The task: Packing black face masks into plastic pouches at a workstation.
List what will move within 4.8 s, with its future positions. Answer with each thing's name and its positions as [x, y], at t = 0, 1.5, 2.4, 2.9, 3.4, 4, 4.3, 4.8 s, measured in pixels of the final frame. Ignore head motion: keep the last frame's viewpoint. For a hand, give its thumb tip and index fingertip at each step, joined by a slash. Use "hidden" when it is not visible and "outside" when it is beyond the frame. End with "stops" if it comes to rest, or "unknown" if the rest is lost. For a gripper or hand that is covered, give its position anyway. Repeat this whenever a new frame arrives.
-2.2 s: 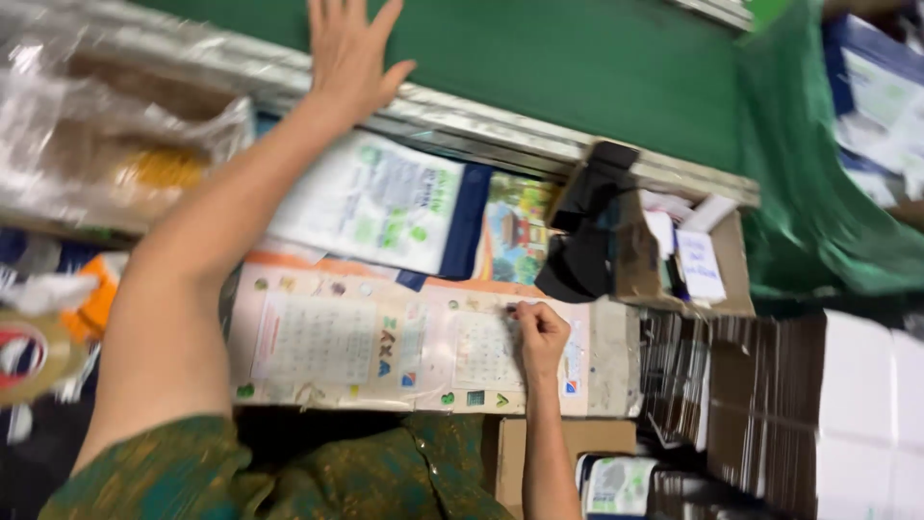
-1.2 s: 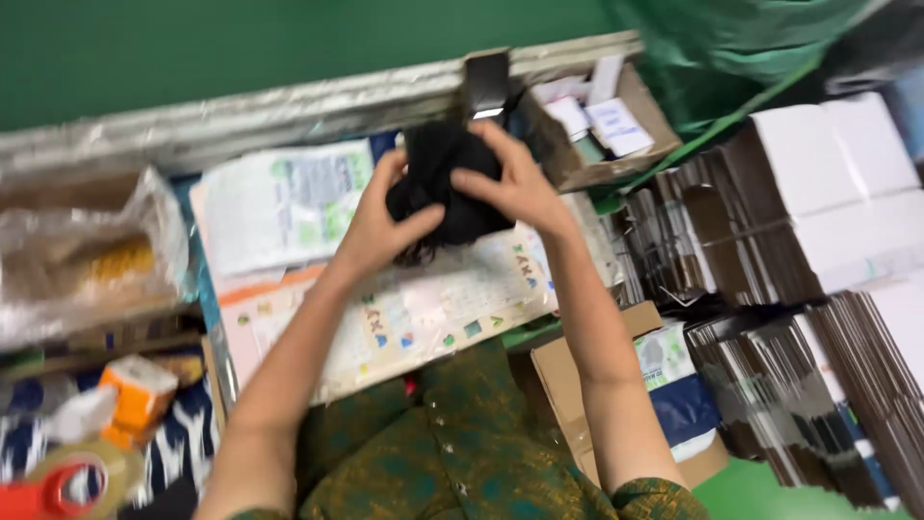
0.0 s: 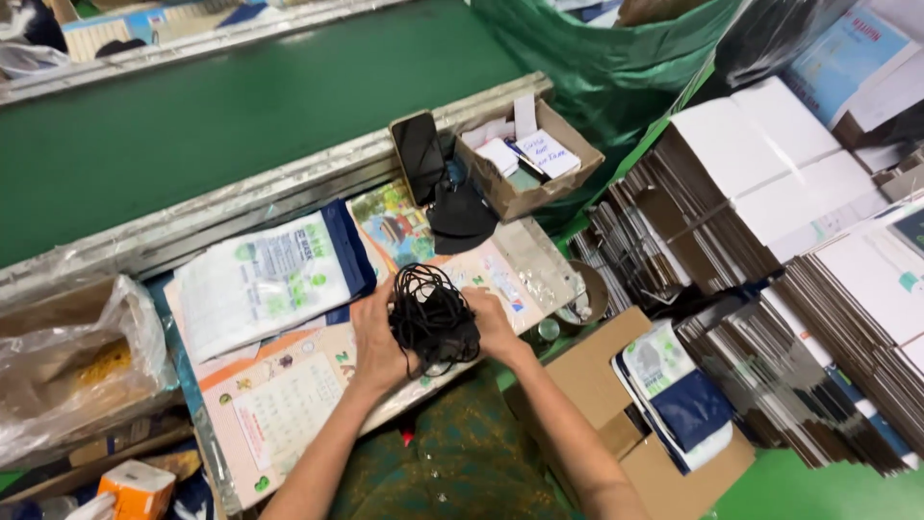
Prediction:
bunch of black face masks: [432, 318] [455, 270] [448, 252] [429, 265] hidden hidden hidden hidden
white and navy plastic pouch: [274, 282] [274, 275] [365, 249] [371, 272] [414, 287] [445, 305] [432, 310] [446, 94]
left hand: [438, 331]/[392, 271] [349, 240]/[330, 238] [395, 255]/[394, 256] [432, 287]/[423, 244] [422, 296]/[419, 273] [452, 300]/[448, 294] [412, 294]/[419, 283] [334, 242]/[269, 180]
right hand: [449, 325]/[455, 309] [444, 293]/[459, 282] [435, 268]/[442, 245] [450, 304]/[451, 289] [453, 304]/[444, 287] [473, 299]/[475, 295] [470, 297]/[468, 281] [535, 120]/[530, 122]

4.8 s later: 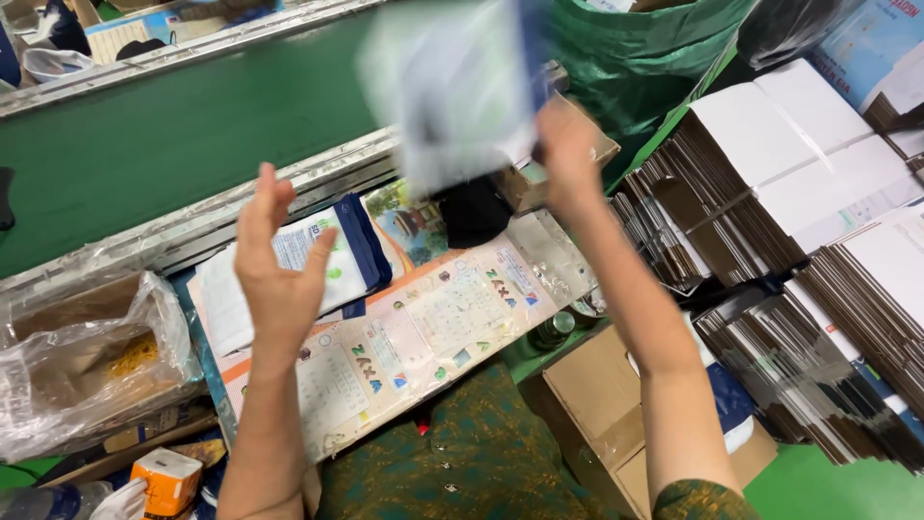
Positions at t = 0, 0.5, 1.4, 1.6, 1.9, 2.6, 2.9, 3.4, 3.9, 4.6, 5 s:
bunch of black face masks: hidden hidden hidden hidden hidden hidden outside hidden hidden [409, 215] [389, 267]
left hand: [343, 232]/[280, 171] [302, 176]/[268, 136] [256, 178]/[232, 138] [255, 179]/[232, 139] [254, 177]/[233, 139] [250, 178]/[238, 144] [248, 178]/[233, 146] [192, 185]/[181, 194] unknown
right hand: [544, 113]/[538, 115] [465, 225]/[457, 221] [450, 274]/[450, 274] [449, 275]/[450, 275] [448, 277]/[451, 277] [446, 282]/[449, 281] [443, 288]/[444, 289] [447, 300]/[448, 302] [445, 250]/[441, 217] [479, 226]/[487, 206] [444, 285]/[478, 213]

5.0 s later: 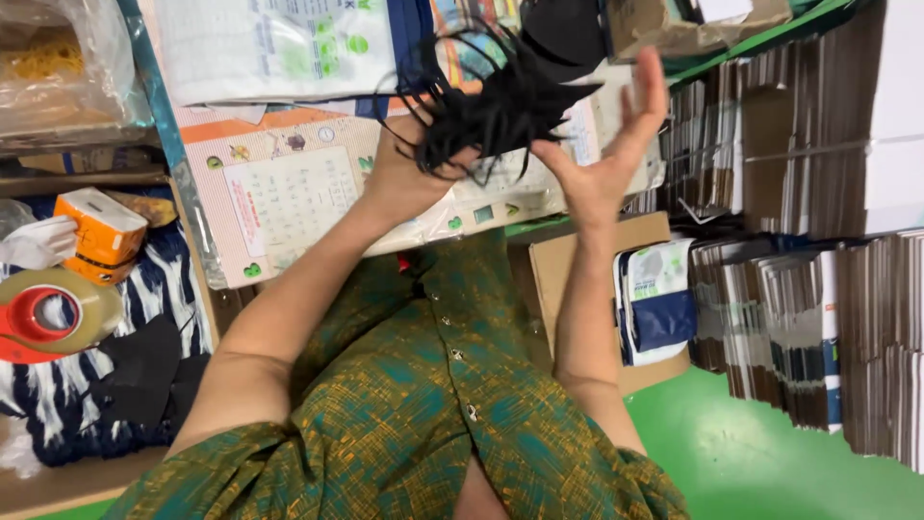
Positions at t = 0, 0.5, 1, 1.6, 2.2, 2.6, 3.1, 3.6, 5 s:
bunch of black face masks: [498, 104] [497, 148] [528, 157] [572, 132] [631, 112] [610, 147] [614, 222] [635, 211] hidden
white and navy plastic pouch: [289, 40] [289, 40] [289, 40] [296, 30] [433, 29] [470, 29] [445, 53] [494, 139] [534, 189]
left hand: [482, 155]/[478, 135] [486, 182]/[468, 147] [490, 156]/[508, 136] outside [456, 31]/[450, 38] [483, 92]/[491, 73] [518, 120]/[525, 25] [530, 183]/[544, 85] [566, 205]/[590, 197]
right hand: [522, 144]/[626, 64] [489, 181]/[500, 124] [495, 176]/[507, 139] [514, 147]/[539, 106] [527, 120]/[554, 88] [514, 143]/[541, 100] [553, 155]/[564, 125] [537, 191]/[541, 161] [577, 198]/[590, 200]

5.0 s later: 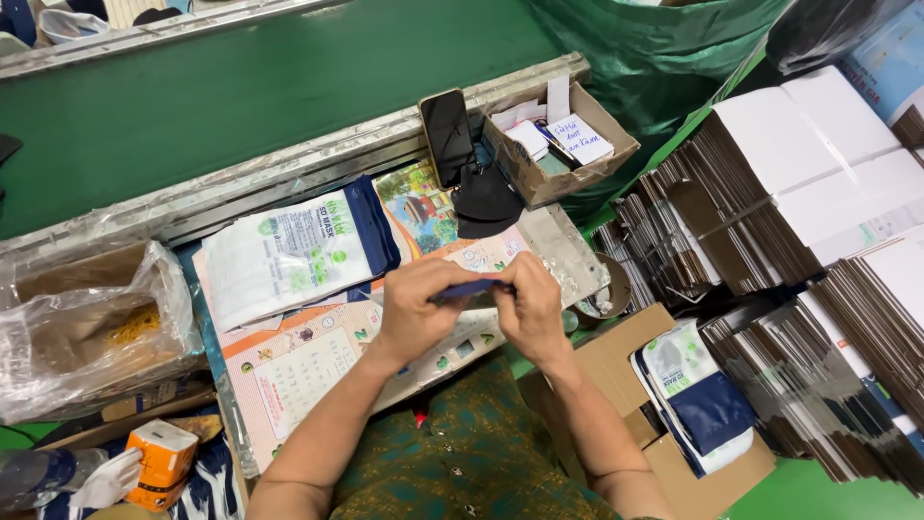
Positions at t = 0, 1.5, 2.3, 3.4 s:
left hand: [469, 288]/[477, 275] [318, 153]/[294, 118] [272, 133]/[229, 102] [254, 160]/[228, 130]
right hand: [491, 284]/[494, 280] [476, 236]/[476, 244] [470, 266]/[493, 283] [456, 268]/[476, 283]

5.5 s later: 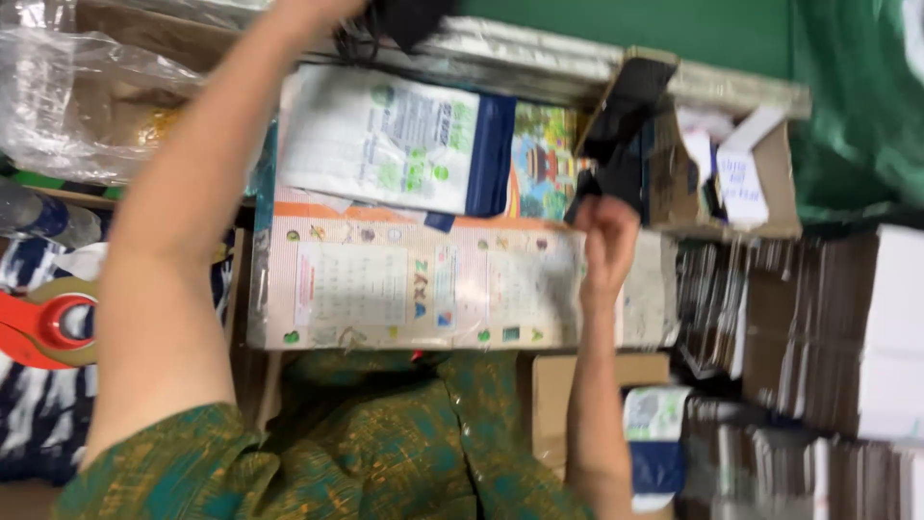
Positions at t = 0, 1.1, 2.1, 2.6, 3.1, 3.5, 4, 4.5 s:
bunch of black face masks: hidden [565, 211] [546, 282] [556, 221] [553, 223] [532, 195] [527, 224] [529, 251]
white and navy plastic pouch: [396, 144] [396, 144] [396, 144] [353, 115] [422, 104] [525, 170] [535, 162] [515, 254]
right hand: [592, 230]/[599, 212] [593, 245]/[665, 216] [530, 277]/[583, 223] [536, 252]/[557, 226] [529, 250]/[546, 224] [526, 226]/[547, 210] [541, 255]/[554, 226] [517, 277]/[519, 258]

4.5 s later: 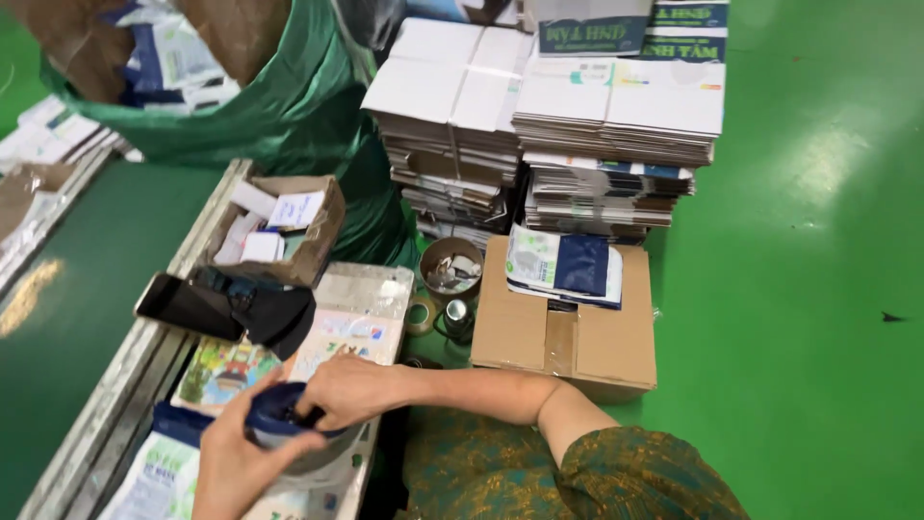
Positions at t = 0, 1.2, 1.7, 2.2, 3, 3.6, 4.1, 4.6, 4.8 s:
white and navy plastic pouch: [296, 430] [276, 424] [127, 186] hidden hidden hidden hidden hidden hidden
bunch of black face masks: hidden hidden hidden hidden hidden outside outside [125, 461] [171, 435]
left hand: [305, 427]/[254, 370] [215, 408]/[217, 404] unknown
right hand: [330, 423]/[316, 416] [323, 388]/[332, 375] [180, 170]/[172, 184] [269, 361]/[270, 364] [310, 370]/[322, 385] [361, 348]/[376, 366] [373, 341]/[387, 359] [346, 328]/[338, 329] [263, 322]/[232, 293]

